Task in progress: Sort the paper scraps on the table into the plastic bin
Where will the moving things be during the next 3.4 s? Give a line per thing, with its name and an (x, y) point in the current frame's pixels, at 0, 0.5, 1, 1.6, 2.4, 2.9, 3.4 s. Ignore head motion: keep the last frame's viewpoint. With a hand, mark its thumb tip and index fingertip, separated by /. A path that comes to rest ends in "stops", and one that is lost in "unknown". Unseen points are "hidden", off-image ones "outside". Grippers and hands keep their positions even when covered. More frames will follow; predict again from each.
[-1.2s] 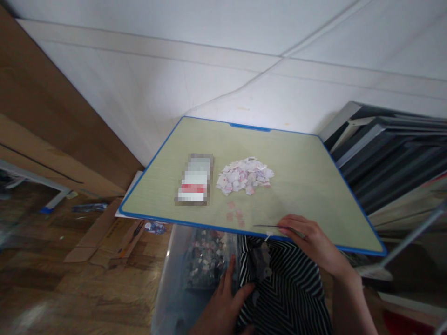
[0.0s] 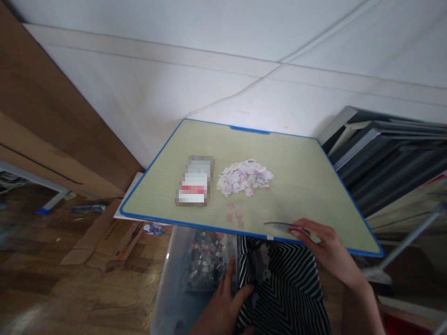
clear plastic protractor: (281, 225) (265, 201) (237, 204) (214, 221) (284, 241) (290, 199) (277, 167)
small bunch of pink paper scraps: (235, 216) (235, 216) (233, 215) (215, 235) hidden hidden hidden
left hand: outside/(253, 289) outside/(253, 289) outside/(255, 288) outside/(254, 287) (240, 334)/(255, 287) (238, 332)/(254, 287) (245, 300)/(245, 267)
right hand: (292, 229)/(290, 233) (271, 205)/(274, 214) (244, 207)/(246, 216) (222, 221)/(223, 227) (284, 242)/(281, 245) (299, 206)/(294, 208) (287, 163)/(281, 168)

